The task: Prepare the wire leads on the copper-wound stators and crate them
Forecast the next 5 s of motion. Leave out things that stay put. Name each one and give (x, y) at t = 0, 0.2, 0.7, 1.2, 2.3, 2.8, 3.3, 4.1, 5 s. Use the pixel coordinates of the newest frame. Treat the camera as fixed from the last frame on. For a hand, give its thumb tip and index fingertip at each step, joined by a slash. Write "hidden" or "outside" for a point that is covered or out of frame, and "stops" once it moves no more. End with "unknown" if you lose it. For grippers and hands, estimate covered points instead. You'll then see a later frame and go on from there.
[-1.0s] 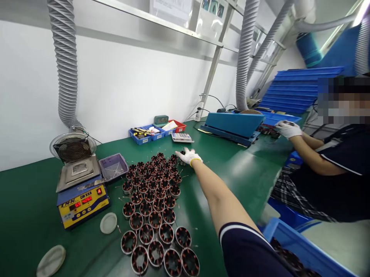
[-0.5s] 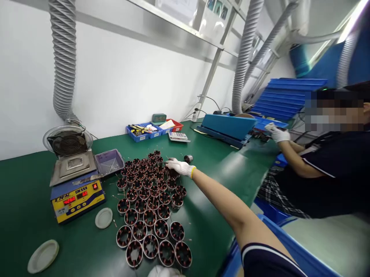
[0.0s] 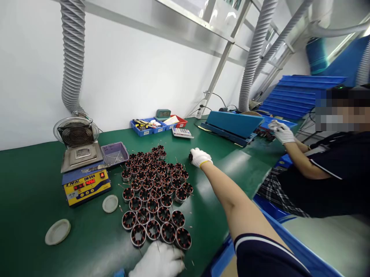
copper-wound stator: (191, 157) (193, 162) (195, 194) outside outside outside outside outside outside
left hand: outside/(183, 272) outside/(183, 268) (164, 272)/outside outside outside outside outside (65, 269)/outside outside/(80, 274)
right hand: (189, 160)/(191, 155) (190, 164)/(193, 158) (191, 206)/(191, 181) outside outside outside (111, 253)/(107, 258) outside outside

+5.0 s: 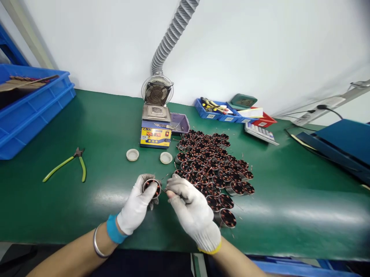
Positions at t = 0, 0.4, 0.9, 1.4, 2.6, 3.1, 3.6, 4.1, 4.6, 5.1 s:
copper-wound stator: (151, 189) (152, 188) (154, 190) (151, 198) (143, 207) (144, 209) (145, 212) hidden hidden hidden
left hand: (157, 181)/(155, 181) (157, 181)/(155, 181) (159, 184)/(156, 183) (157, 190)/(155, 194) (145, 211)/(148, 203) (144, 206)/(144, 202) (143, 209)/(149, 199) (145, 209)/(150, 207) (148, 207)/(150, 211) (147, 209)/(149, 212)
right hand: (170, 194)/(167, 195) (171, 195)/(166, 190) (169, 192)/(165, 196) (168, 199)/(169, 207) (163, 211)/(159, 211) (156, 206)/(152, 208) (156, 208)/(152, 210) (159, 208)/(156, 210) (159, 207)/(155, 206) (159, 210)/(152, 210)

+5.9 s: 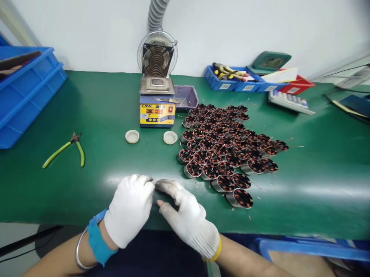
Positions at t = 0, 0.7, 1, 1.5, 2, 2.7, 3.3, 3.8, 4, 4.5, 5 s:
left hand: (149, 189)/(152, 190) (150, 189)/(152, 194) (149, 189)/(152, 194) (150, 191)/(151, 197) (150, 192)/(151, 198) (148, 191)/(150, 197) (150, 195)/(151, 202) stops
right hand: (163, 201)/(155, 186) (165, 198)/(160, 191) (164, 199)/(159, 192) (162, 192)/(155, 188) (163, 191)/(156, 186) (164, 199)/(158, 199) (161, 197)/(159, 196) (162, 199)/(159, 192) (161, 199)/(156, 195) (159, 199)/(157, 204) (159, 198)/(157, 202)

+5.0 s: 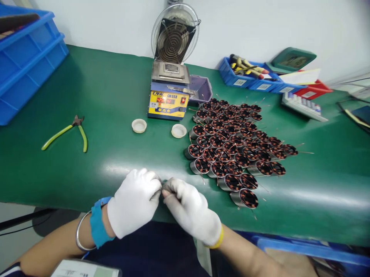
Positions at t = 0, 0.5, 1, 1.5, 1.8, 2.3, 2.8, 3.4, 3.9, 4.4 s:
copper-wound stator: hidden hidden (154, 189) (159, 180) (159, 183) (163, 191) (168, 201) (170, 201) (169, 196) (162, 172)
left hand: (156, 188)/(156, 194) (156, 189)/(155, 195) (154, 189)/(158, 186) (158, 195)/(159, 168) (163, 193)/(163, 172) (159, 200)/(176, 183) (150, 180)/(166, 191) (152, 176)/(163, 187) (166, 218)/(177, 181) (178, 185)/(172, 164)
right hand: (165, 191)/(162, 195) (170, 190)/(165, 188) (170, 188)/(167, 191) (169, 190)/(168, 185) (170, 185)/(173, 192) (180, 196)/(179, 201) (183, 202)/(185, 209) (185, 204)/(187, 208) (183, 197)/(187, 203) (189, 180)/(188, 168)

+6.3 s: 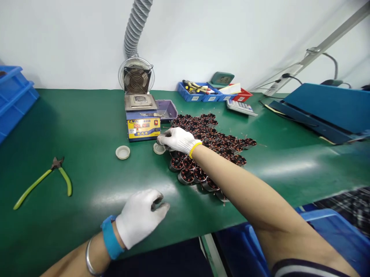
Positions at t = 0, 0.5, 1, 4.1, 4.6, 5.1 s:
copper-wound stator: (165, 138) (167, 138) (157, 152) (298, 166) outside hidden
left hand: (165, 204)/(163, 207) (165, 206)/(162, 206) (149, 175)/(144, 165) unknown
right hand: (158, 139)/(162, 142) (165, 132)/(168, 139) (151, 143)/(156, 152) (299, 175)/(308, 146) outside outside

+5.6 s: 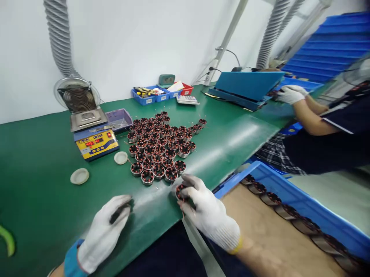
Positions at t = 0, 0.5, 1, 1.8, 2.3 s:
copper-wound stator: (182, 193) (118, 218) (117, 227) (92, 227) (103, 208)
left hand: (131, 206)/(131, 197) (106, 193)/(127, 208) (115, 194)/(129, 216) unknown
right hand: (182, 197)/(180, 195) (134, 204)/(127, 197) (119, 213)/(117, 215) (90, 214)/(87, 223) (86, 197)/(89, 203)

